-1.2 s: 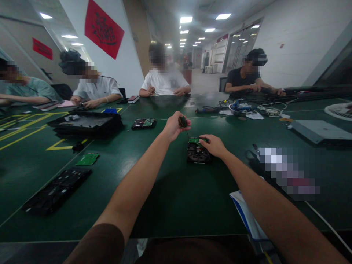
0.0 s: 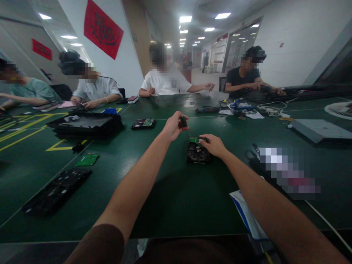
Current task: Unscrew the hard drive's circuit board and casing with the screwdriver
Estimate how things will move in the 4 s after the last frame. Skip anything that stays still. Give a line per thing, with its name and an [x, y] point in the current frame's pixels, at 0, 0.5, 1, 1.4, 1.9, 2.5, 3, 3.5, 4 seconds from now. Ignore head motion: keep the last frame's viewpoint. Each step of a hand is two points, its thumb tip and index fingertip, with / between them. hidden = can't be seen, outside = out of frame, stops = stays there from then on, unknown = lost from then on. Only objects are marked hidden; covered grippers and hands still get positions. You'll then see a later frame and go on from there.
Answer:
left hand: [183, 115]/[186, 117] [184, 114]/[187, 117] [186, 114]/[188, 117] [184, 114]/[187, 117] [184, 114]/[187, 117] [187, 115]/[190, 117] [188, 115]/[192, 117] stops

